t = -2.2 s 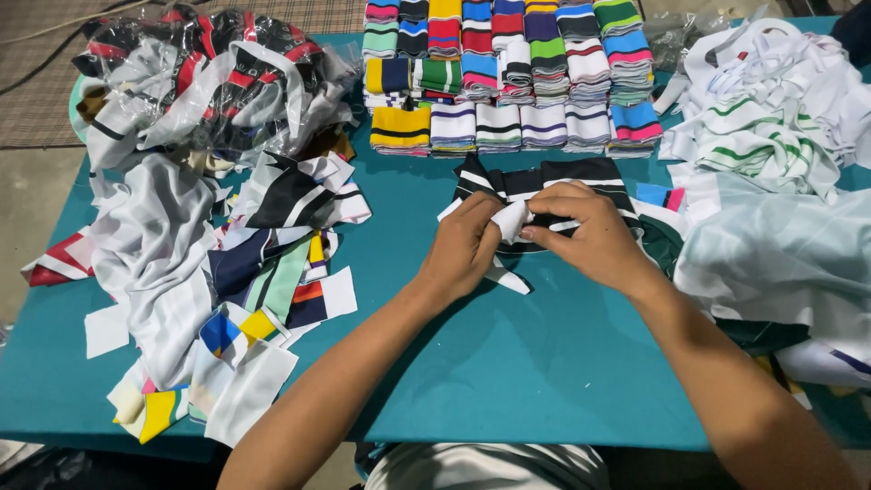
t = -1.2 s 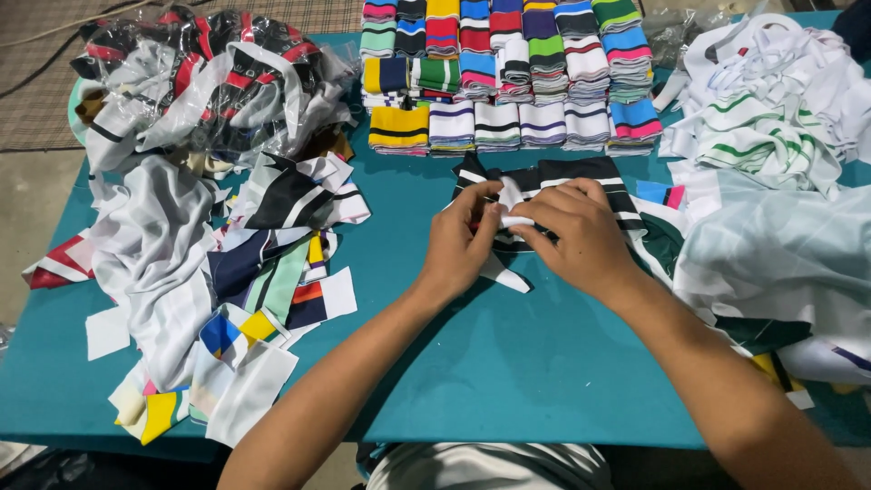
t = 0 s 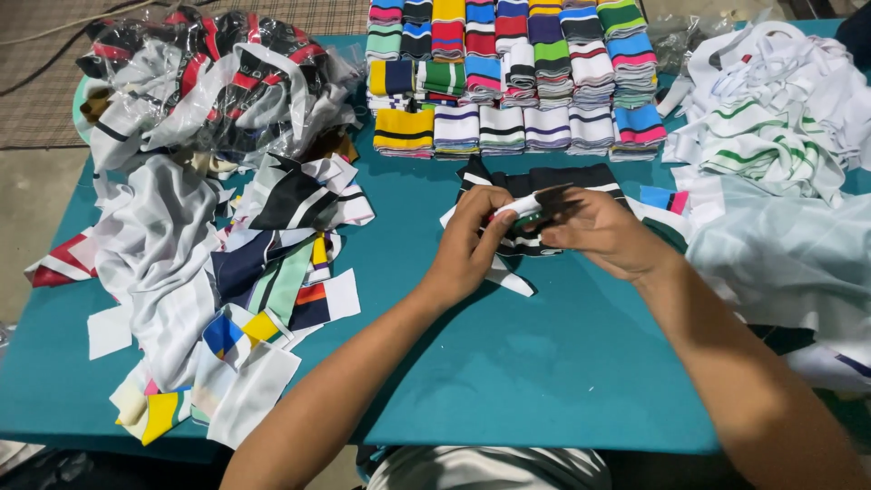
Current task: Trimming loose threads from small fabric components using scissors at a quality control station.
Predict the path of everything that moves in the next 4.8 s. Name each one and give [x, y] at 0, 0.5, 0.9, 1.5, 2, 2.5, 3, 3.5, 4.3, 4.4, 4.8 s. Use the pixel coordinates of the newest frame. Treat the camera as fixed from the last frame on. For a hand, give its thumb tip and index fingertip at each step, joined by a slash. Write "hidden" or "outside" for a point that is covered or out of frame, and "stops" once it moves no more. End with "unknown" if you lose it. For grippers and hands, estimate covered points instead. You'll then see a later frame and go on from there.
red and green thread snips: [535, 211] [519, 215] [518, 208] [519, 210] [518, 209] [514, 206] [519, 201] [511, 199] [494, 194] [496, 194] [492, 207]
left hand: [510, 210]/[517, 212] [514, 222]/[530, 222] [505, 215]/[523, 216] [514, 222]/[525, 217] [504, 209]/[516, 211] [506, 215]/[511, 216] [509, 214]/[516, 214] [501, 207]/[510, 208] [487, 200]/[509, 201] stops
right hand: [545, 239]/[533, 226] [532, 207]/[527, 189] [537, 204]/[550, 174] [531, 215]/[530, 216] [523, 216]/[531, 211] [518, 218]/[524, 222] [507, 211]/[511, 227] [530, 213]/[556, 209] [542, 193]/[547, 192] [543, 196]/[542, 191] [559, 184]/[555, 182]

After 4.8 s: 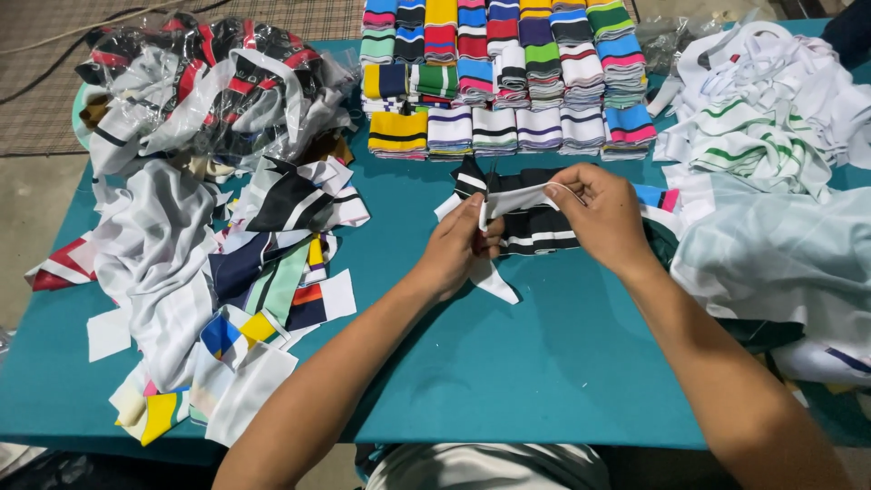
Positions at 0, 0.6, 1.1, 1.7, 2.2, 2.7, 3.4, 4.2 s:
red and green thread snips: [486, 207] [475, 214] [445, 193] [470, 209] [483, 216] [496, 212] [506, 211] [515, 213]
small white fabric strip: [517, 199] [518, 196] [599, 158] [582, 201] [555, 211] [527, 216] [525, 218] [510, 227]
left hand: [478, 199]/[497, 209] [470, 191]/[497, 203] [442, 172]/[459, 201] [451, 185]/[496, 203] [481, 215]/[484, 199] [507, 230]/[510, 210] [516, 241]/[498, 213] [524, 250]/[511, 213]
right hand: [551, 183]/[547, 182] [561, 183]/[571, 187] [610, 162]/[621, 166] [588, 191]/[592, 172] [547, 211]/[551, 190] [519, 214]/[538, 215] [510, 213]/[513, 210] [512, 223]/[516, 200]

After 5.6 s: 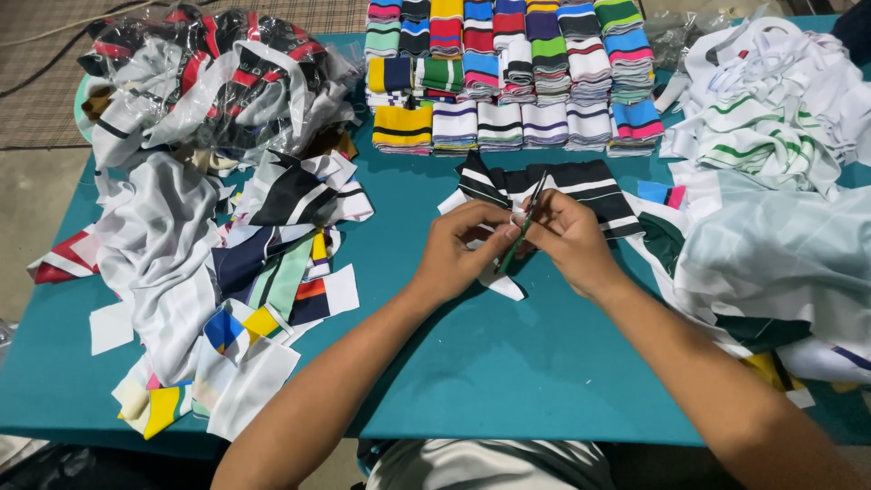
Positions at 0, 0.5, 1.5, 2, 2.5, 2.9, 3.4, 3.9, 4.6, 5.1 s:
small white fabric strip: [519, 216] [512, 227] [522, 224] [519, 225] [527, 225] [529, 226] [524, 227] [517, 222] [533, 244] [578, 224]
left hand: [516, 229]/[518, 216] [494, 216]/[511, 216] [515, 225]/[512, 201] [510, 236]/[512, 217] [512, 224]/[515, 204] [515, 229]/[525, 216] [512, 225]/[514, 217] [503, 215]/[507, 221] [496, 206]/[496, 202] [529, 250]/[538, 258]
right hand: [515, 222]/[515, 215] [517, 223]/[517, 227] [526, 217]/[526, 226] [521, 217]/[526, 228] [526, 211]/[530, 226] [525, 208]/[530, 222] [520, 214]/[528, 226] [519, 216]/[522, 225] [529, 251]/[547, 293] [565, 198]/[545, 220]

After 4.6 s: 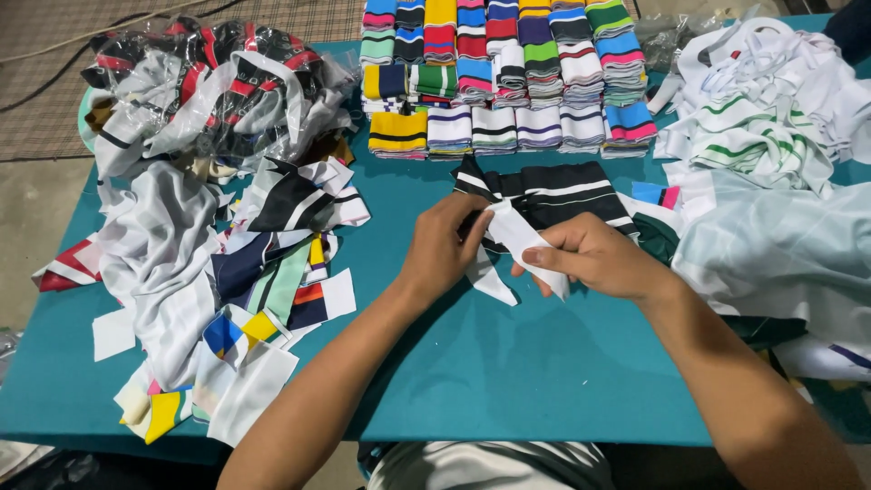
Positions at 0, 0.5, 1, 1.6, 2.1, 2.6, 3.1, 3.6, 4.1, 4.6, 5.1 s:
red and green thread snips: hidden hidden hidden hidden [523, 241] [521, 245] [503, 201] [516, 211] [512, 206] [500, 200] [509, 203]
small white fabric strip: [527, 246] [572, 226] [566, 235] [531, 233] [523, 228] [517, 238] [493, 204] [508, 209] [500, 209] [493, 207] [505, 200]
left hand: [491, 209]/[490, 205] [524, 252]/[533, 260] [546, 264]/[546, 266] [521, 237]/[527, 229] [511, 230]/[507, 227] [517, 242]/[521, 238] [485, 204]/[494, 211] [498, 213]/[510, 217] [493, 212]/[506, 219] [485, 208]/[493, 212] [494, 212]/[499, 219]
right hand: [522, 253]/[541, 295] [559, 200]/[539, 222] [550, 206]/[536, 223] [539, 244]/[532, 224] [538, 230]/[533, 222] [528, 237]/[522, 228] [527, 208]/[539, 207] [523, 221]/[518, 216] [507, 212]/[507, 218] [523, 211]/[538, 195] [517, 223]/[523, 241]

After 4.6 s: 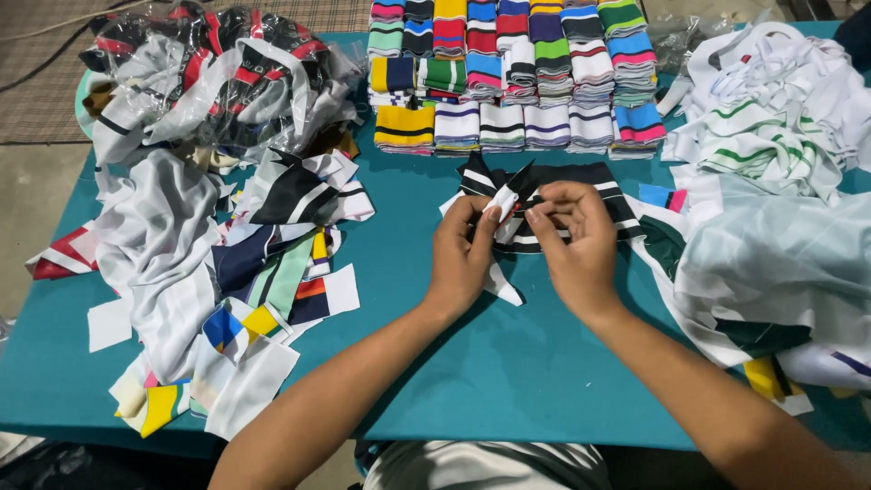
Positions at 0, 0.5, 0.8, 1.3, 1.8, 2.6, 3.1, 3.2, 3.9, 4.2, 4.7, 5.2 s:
red and green thread snips: [509, 199] [519, 201] [520, 203] [517, 199] [509, 188] [500, 186] [524, 209] [528, 212] [569, 249] [554, 241] [530, 240] [510, 246]
small white fabric strip: [502, 206] [515, 198] [515, 213] [514, 220] [515, 218] [519, 234] [571, 242] [575, 243] [535, 209] [541, 236] [535, 231] [538, 239]
left hand: [494, 206]/[501, 210] [503, 211]/[508, 218] [509, 212]/[512, 223] [505, 207]/[507, 215] [495, 195]/[497, 199] [488, 191]/[490, 195] [523, 239]/[530, 240] [530, 243]/[532, 245] [540, 236]/[542, 241] [537, 246]/[543, 232] [517, 227]/[526, 212] [533, 247]/[531, 222]
right hand: [532, 210]/[548, 194] [526, 222]/[531, 241] [516, 223]/[523, 231] [516, 225]/[522, 247] [520, 225]/[519, 236] [522, 226]/[526, 247] [555, 209]/[552, 225] [556, 207]/[551, 222] [603, 157]/[569, 176] [551, 248]/[544, 228] [547, 233]/[540, 224] [535, 239]/[534, 234]

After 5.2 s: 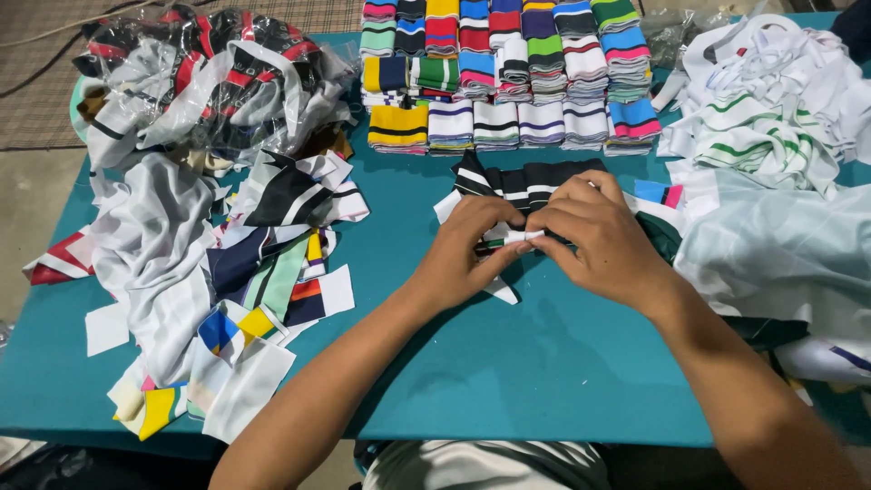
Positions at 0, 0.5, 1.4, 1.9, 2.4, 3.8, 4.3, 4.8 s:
red and green thread snips: [506, 244] [505, 224] [503, 193] [510, 162] [504, 174] [512, 171] [517, 177] [511, 173]
small white fabric strip: [533, 237] [528, 235] [499, 202] [503, 154] [499, 168] [508, 178] stops
left hand: [529, 245]/[526, 220] [521, 240]/[527, 225] [492, 197]/[496, 209] [503, 159]/[507, 166] [495, 176]/[505, 181] [505, 178]/[506, 195] [509, 183]/[503, 206] [503, 180]/[506, 198]
right hand: [531, 237]/[530, 232] [533, 232]/[535, 225] [522, 194]/[538, 176] [533, 167]/[536, 156] [509, 183]/[506, 182] [518, 192]/[522, 185] [520, 190]/[521, 191] [520, 184]/[514, 175]

